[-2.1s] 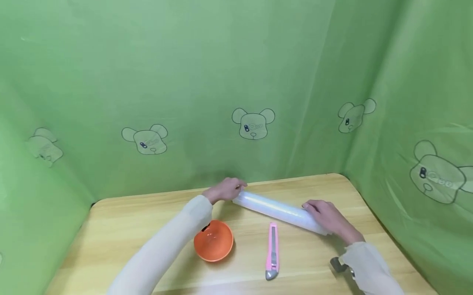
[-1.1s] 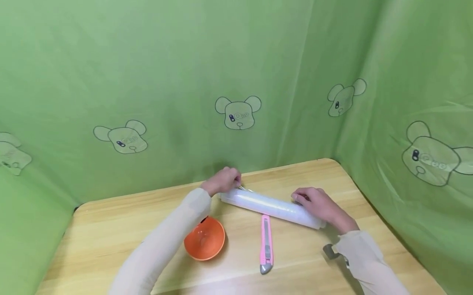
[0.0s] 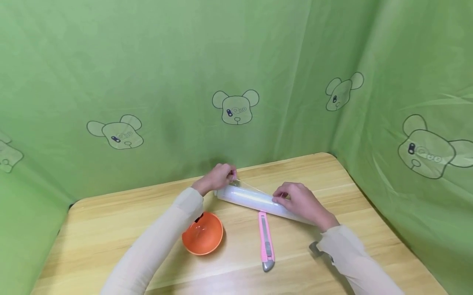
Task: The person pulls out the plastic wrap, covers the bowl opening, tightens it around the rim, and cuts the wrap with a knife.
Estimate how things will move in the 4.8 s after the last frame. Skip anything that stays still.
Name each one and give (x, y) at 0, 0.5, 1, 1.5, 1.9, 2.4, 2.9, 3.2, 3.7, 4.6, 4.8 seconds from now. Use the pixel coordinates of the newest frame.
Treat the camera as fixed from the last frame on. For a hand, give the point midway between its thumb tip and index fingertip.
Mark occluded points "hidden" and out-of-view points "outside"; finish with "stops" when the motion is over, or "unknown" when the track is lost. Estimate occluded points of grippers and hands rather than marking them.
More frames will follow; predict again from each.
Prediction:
roll of plastic wrap: (265, 204) (264, 204) (266, 205) (267, 206) (263, 203) (259, 199) (259, 200) (259, 197) (260, 199) (253, 196) (250, 195)
left hand: (244, 178) (245, 179) (248, 183) (249, 182) (244, 179) (240, 175) (239, 171) (238, 166) (239, 165) (229, 149) (224, 148)
right hand: (285, 198) (286, 193) (286, 192) (302, 202) (300, 193) (297, 185) (297, 179) (298, 174) (299, 170) (294, 156) (290, 152)

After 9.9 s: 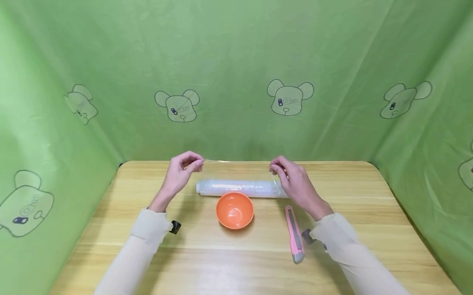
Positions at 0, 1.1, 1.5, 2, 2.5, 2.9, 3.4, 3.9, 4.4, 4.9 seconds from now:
left hand: (215, 161) (210, 161) (210, 183) (207, 223) (209, 236) (214, 245) (217, 232) (236, 212) (238, 213) (232, 212)
right hand: (282, 167) (289, 170) (290, 191) (283, 230) (281, 242) (282, 247) (279, 249) (277, 218) (265, 214) (269, 217)

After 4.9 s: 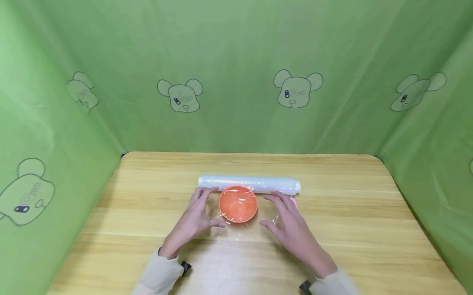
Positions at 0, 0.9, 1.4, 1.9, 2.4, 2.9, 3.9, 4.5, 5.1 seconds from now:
left hand: (235, 205) (237, 228) (233, 219) (225, 202) (230, 197) (232, 194) (234, 195) (237, 202) (237, 203)
right hand: (272, 210) (261, 231) (268, 223) (274, 203) (272, 199) (267, 201) (267, 200) (271, 199) (266, 201)

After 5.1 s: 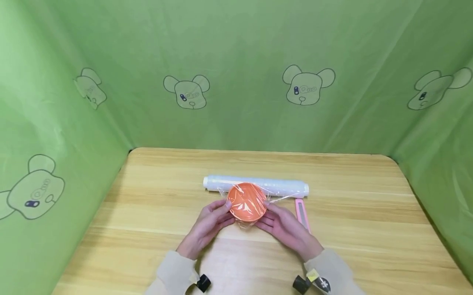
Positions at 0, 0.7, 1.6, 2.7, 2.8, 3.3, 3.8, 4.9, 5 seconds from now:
roll of plastic wrap: (256, 186) (256, 186) (256, 186) (257, 187) (257, 186) (267, 186) (278, 190) stops
left hand: (242, 202) (243, 204) (244, 212) (261, 204) (261, 204) (259, 206) (258, 201) (242, 196) (241, 194)
right hand: (273, 201) (272, 205) (274, 211) (311, 188) (310, 189) (317, 199) (322, 215) stops

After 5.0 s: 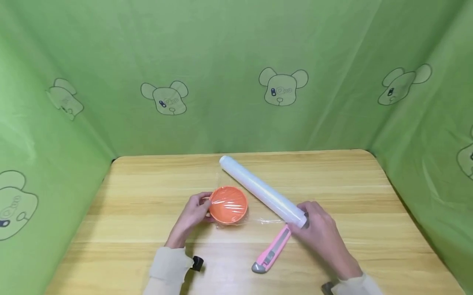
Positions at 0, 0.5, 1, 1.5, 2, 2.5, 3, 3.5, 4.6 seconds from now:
pink utility knife: (273, 249) (273, 249) (273, 249) (273, 249) (273, 249) (273, 249) (251, 257) (261, 260) (268, 185)
left hand: (226, 196) (234, 191) (245, 204) (242, 206) (241, 206) (241, 205) (241, 206) (237, 204) (244, 197)

